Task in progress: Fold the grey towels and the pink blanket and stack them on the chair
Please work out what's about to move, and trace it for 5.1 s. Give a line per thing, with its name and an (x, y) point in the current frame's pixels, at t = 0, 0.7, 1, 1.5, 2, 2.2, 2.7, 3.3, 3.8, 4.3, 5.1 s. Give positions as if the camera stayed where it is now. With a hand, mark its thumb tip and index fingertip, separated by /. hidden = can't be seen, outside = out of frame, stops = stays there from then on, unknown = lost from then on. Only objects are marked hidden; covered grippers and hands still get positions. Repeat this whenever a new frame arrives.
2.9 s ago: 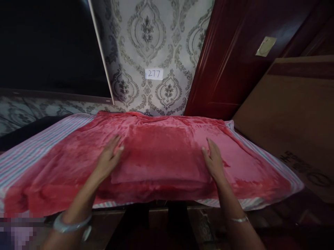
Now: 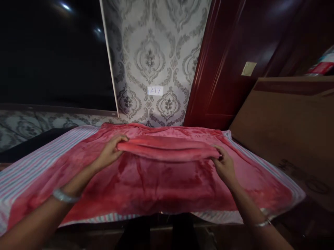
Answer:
folded pink blanket: (168, 149) (166, 162) stops
left hand: (125, 147)/(127, 142) (143, 155)/(145, 146) (156, 141)/(152, 136) (153, 144)/(149, 139) (153, 143)/(149, 139) (155, 143)/(150, 138) (170, 192)/(175, 175) (171, 192)/(175, 175) (152, 191)/(157, 175) (150, 192)/(155, 175) (164, 164)/(168, 159)
right hand: (211, 154)/(209, 146) (203, 158)/(202, 148) (182, 141)/(185, 137) (182, 144)/(183, 142) (182, 144)/(184, 142) (182, 143)/(183, 140) (160, 156)/(155, 149) (161, 148)/(160, 142) (141, 161)/(136, 152) (134, 153)/(132, 145) (177, 166)/(174, 158)

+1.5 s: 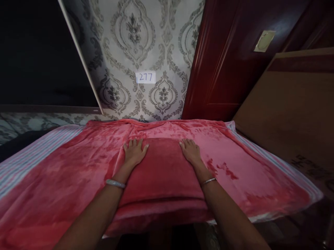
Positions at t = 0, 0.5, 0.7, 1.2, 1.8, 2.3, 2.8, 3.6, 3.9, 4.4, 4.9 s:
left hand: (146, 146)/(142, 139) (146, 145)/(141, 140) (148, 146)/(143, 138) (168, 206)/(172, 186) (168, 207)/(172, 186) (145, 209)/(149, 189) (143, 208)/(148, 190) (157, 176)/(164, 168) (189, 149)/(192, 141) (190, 153)/(192, 144) (191, 153)/(191, 142)
right hand: (180, 143)/(182, 140) (180, 143)/(182, 140) (181, 142)/(181, 138) (154, 161)/(148, 151) (156, 150)/(154, 142) (131, 170)/(125, 159) (123, 159)/(121, 149) (175, 174)/(171, 163) (179, 184)/(175, 170) (180, 189)/(176, 174) (184, 187)/(178, 175)

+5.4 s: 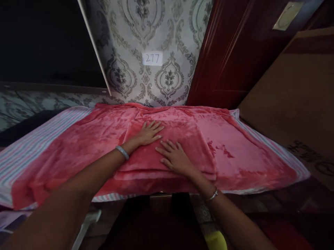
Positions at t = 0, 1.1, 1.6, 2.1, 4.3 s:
left hand: (160, 136)/(164, 127) (143, 144)/(145, 134) (142, 139)/(143, 129) (154, 130)/(149, 122) (167, 171)/(176, 152)
right hand: (161, 157)/(156, 147) (141, 178)/(136, 162) (158, 163)/(152, 150) (184, 130)/(186, 123) (209, 147)/(208, 136)

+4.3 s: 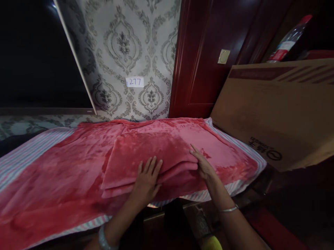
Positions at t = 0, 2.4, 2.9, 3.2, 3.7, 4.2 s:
folded pink blanket: (150, 160) outside hidden hidden hidden outside

